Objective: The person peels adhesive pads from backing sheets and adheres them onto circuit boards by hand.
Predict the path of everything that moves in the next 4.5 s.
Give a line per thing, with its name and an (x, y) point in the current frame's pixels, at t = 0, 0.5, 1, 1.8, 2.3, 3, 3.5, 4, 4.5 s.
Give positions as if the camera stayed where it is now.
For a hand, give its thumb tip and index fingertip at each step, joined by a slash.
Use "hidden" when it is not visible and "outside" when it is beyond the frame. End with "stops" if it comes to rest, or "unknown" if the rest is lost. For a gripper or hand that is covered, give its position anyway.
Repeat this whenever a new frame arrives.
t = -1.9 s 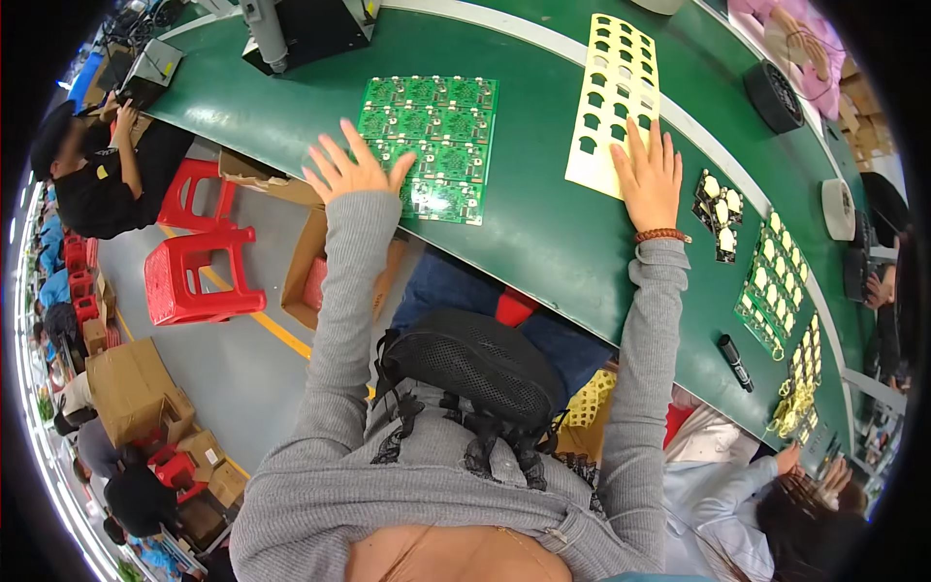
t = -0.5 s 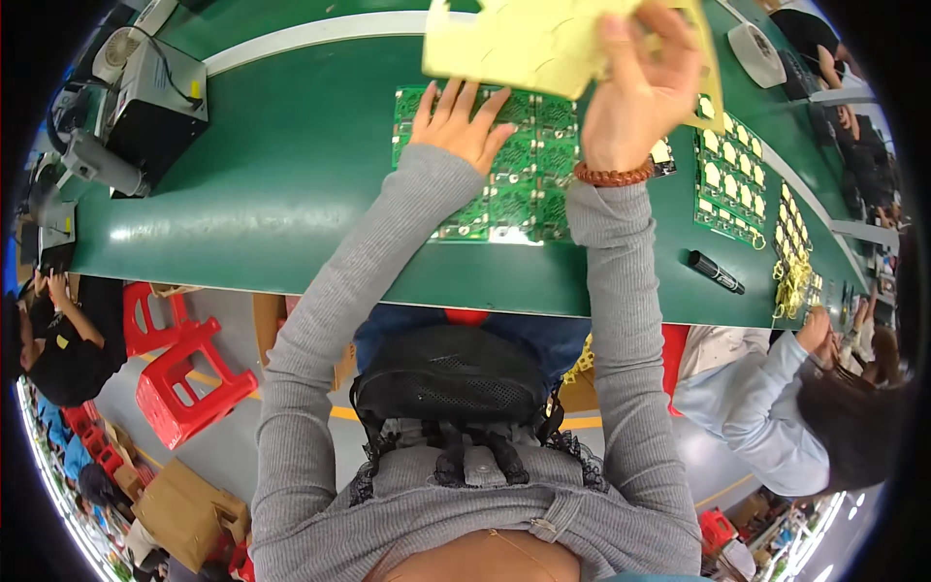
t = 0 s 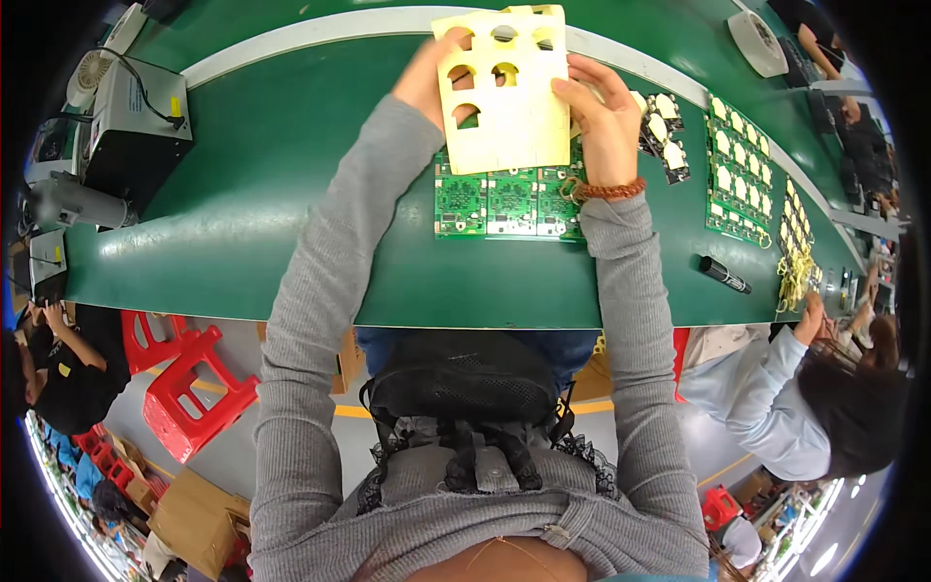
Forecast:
yellow die-cut backing sheet: (503, 90) (558, 84) (531, 85) (515, 74) (506, 62) (437, 76) stops
green circuit board panel: (512, 178) (512, 178) (512, 178) (512, 178) (512, 178) (535, 169) (508, 175) (501, 183) (503, 186)
pale yellow adhesive pad: hidden hidden hidden hidden (530, 91) (588, 87) (563, 99) (572, 103) (571, 102)
left hand: (460, 42)/(486, 39) (535, 105)/(532, 92) (525, 99)/(517, 76) (507, 63)/(508, 60) (507, 66)/(506, 59) (543, 130)/(565, 103) (534, 121)/(528, 85) (535, 141)/(532, 115) (541, 141)/(538, 99)
right hand: (559, 82)/(565, 62) (615, 71)/(606, 74) (588, 66)/(563, 57) (568, 69)/(591, 56) (526, 99)/(556, 62) (588, 86)/(609, 63) (564, 97)/(578, 64) (577, 100)/(592, 73) (575, 100)/(588, 72)

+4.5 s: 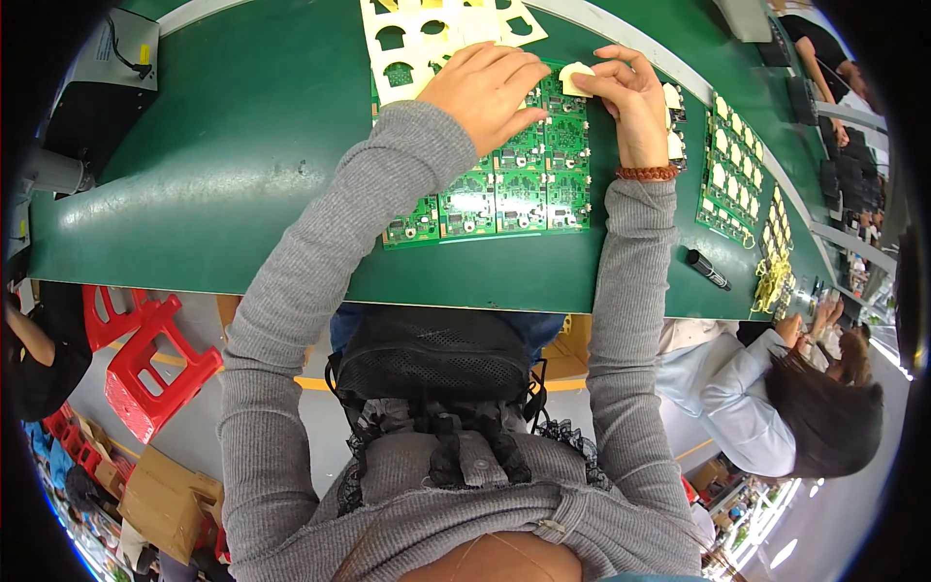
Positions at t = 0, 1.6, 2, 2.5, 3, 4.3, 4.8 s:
yellow die-cut backing sheet: (436, 29) (436, 29) (436, 29) (436, 29) (436, 29) (502, 28) (569, 23)
left hand: (540, 113)/(543, 69) (538, 113)/(545, 67) (539, 112)/(543, 66) (538, 110)/(556, 82) (538, 110)/(557, 85) (469, 19)/outside (506, 26)/outside
right hand: (581, 77)/(598, 51) (566, 76)/(583, 59) (558, 77)/(571, 63) (579, 63)/(577, 51) (570, 89)/(571, 60) (584, 60)/(585, 49) (610, 40)/(589, 34)

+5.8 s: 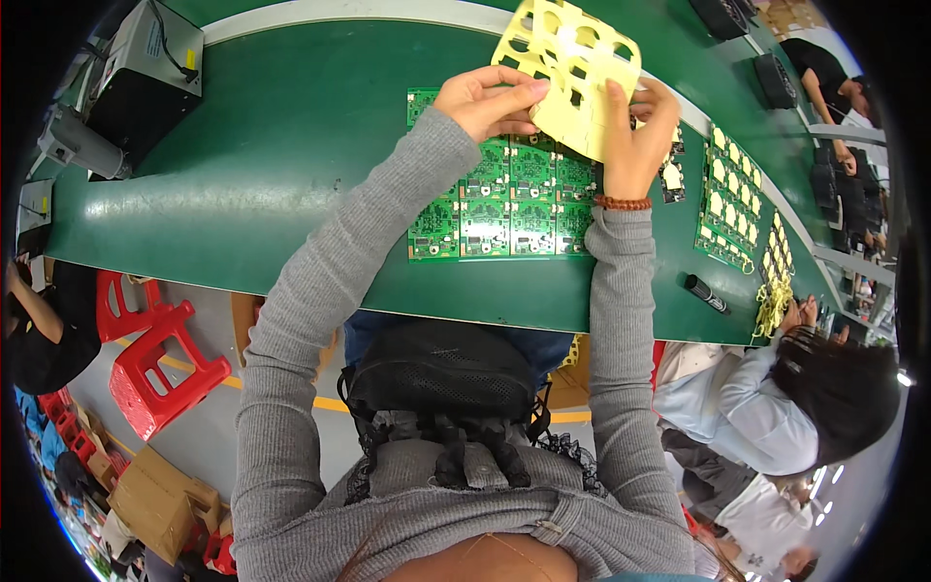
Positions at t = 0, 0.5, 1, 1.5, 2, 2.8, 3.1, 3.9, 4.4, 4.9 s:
yellow die-cut backing sheet: (573, 76) (555, 43) (551, 76) (505, 73) (505, 73) (505, 73) (505, 73) (488, 63) (486, 38) (503, 20)
pale yellow adhesive pad: hidden (542, 97) (606, 91) (582, 171) stops
left hand: (541, 91)/(541, 86) (527, 80)/(500, 58) (503, 78)/(476, 53) (539, 126)/(556, 95) (545, 158)/(566, 132) (547, 158)/(567, 131) (547, 158)/(567, 131) (555, 109)/(568, 67) (433, 35)/(390, 7) (463, 41)/(420, 29)
right hand: (609, 82)/(636, 86) (536, 110)/(579, 77) (600, 102)/(636, 75) (584, 171)/(601, 149) (583, 171)/(601, 155) (582, 171)/(602, 155) (582, 169)/(602, 154) (579, 163)/(596, 141) (581, 170)/(592, 140) (606, 122)/(610, 112)

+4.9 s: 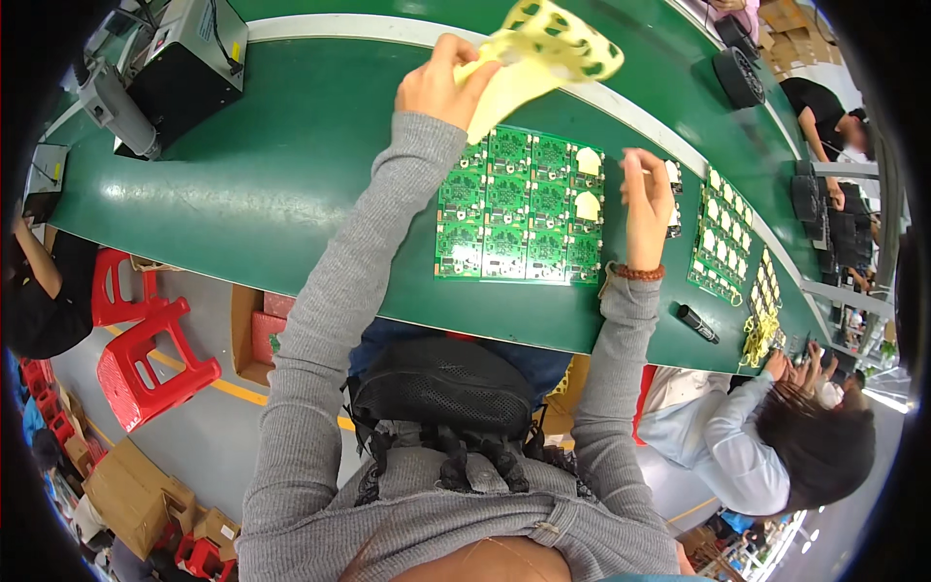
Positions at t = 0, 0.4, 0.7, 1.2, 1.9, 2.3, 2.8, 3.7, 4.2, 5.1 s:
yellow die-cut backing sheet: (531, 61) (591, 84) (591, 96) (567, 107) (536, 82) (545, 84) (511, 73) (474, 84) stops
pale yellow adhesive pad: hidden hidden hidden hidden (553, 126) (555, 125) (543, 159) (547, 151) stops
left hand: (493, 76)/(455, 60) (562, 123)/(545, 98) (558, 126)/(551, 104) (562, 139)/(566, 115) (539, 96)/(533, 82) (528, 93)/(520, 92) (491, 80)/(480, 49) unknown
right hand: (614, 160)/(617, 151) (616, 103)/(599, 93) (626, 114)/(607, 100) (596, 115)/(575, 114) (553, 132)/(588, 109) (557, 133)/(601, 110) (544, 159)/(562, 128) (553, 144)/(572, 124) (553, 145)/(570, 126) (553, 145)/(562, 132)

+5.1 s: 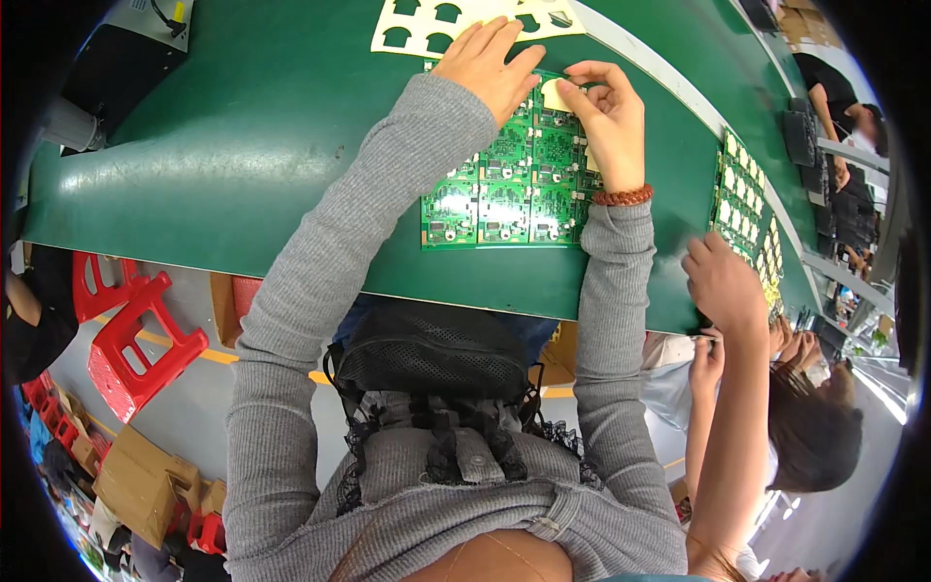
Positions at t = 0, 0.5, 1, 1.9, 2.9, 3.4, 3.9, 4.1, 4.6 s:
yellow die-cut backing sheet: (465, 16) (465, 16) (465, 16) (465, 16) outside (588, 28) (585, 25) (563, 24) (572, 25)
left hand: (533, 78)/(538, 44) (538, 84)/(537, 43) (541, 87)/(537, 44) (558, 107)/(536, 33) outside (551, 15)/outside (578, 62)/(567, 40) (580, 71)/(573, 49) (571, 45)/(565, 40)
right hand: (561, 88)/(571, 74) (563, 90)/(572, 74) (569, 84)/(578, 66) (570, 91)/(575, 82) (579, 70)/(581, 70) (613, 65)/(598, 60) (637, 65)/(618, 61) (617, 62)/(598, 58) (610, 65)/(612, 60)

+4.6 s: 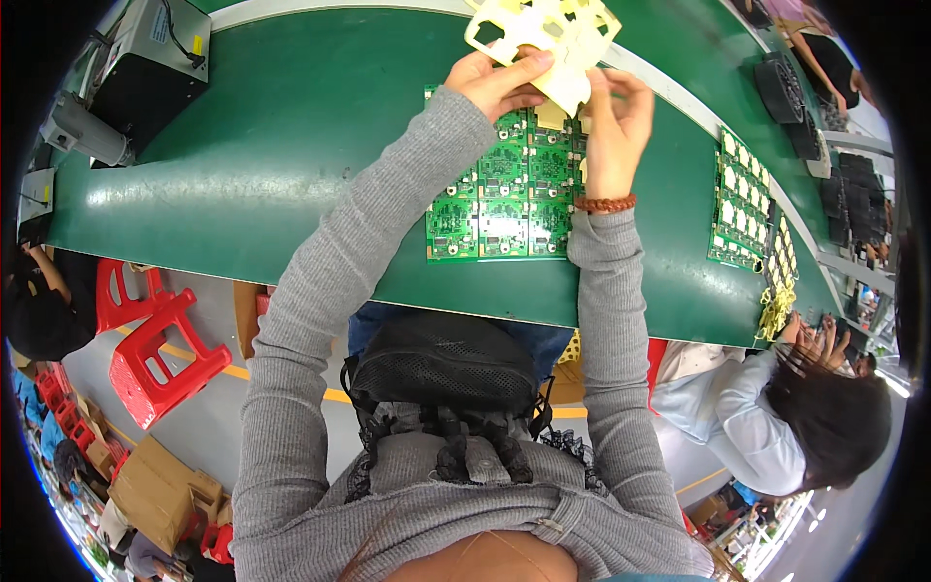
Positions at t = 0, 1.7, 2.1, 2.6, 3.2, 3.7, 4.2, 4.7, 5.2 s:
yellow die-cut backing sheet: (550, 41) (469, 68) stops
left hand: (550, 60)/(549, 56) (544, 138)/(559, 86) (539, 149)/(557, 89) (538, 148)/(555, 90) unknown
right hand: (592, 75)/(596, 71) (556, 162)/(571, 127) (557, 161)/(572, 126) unknown

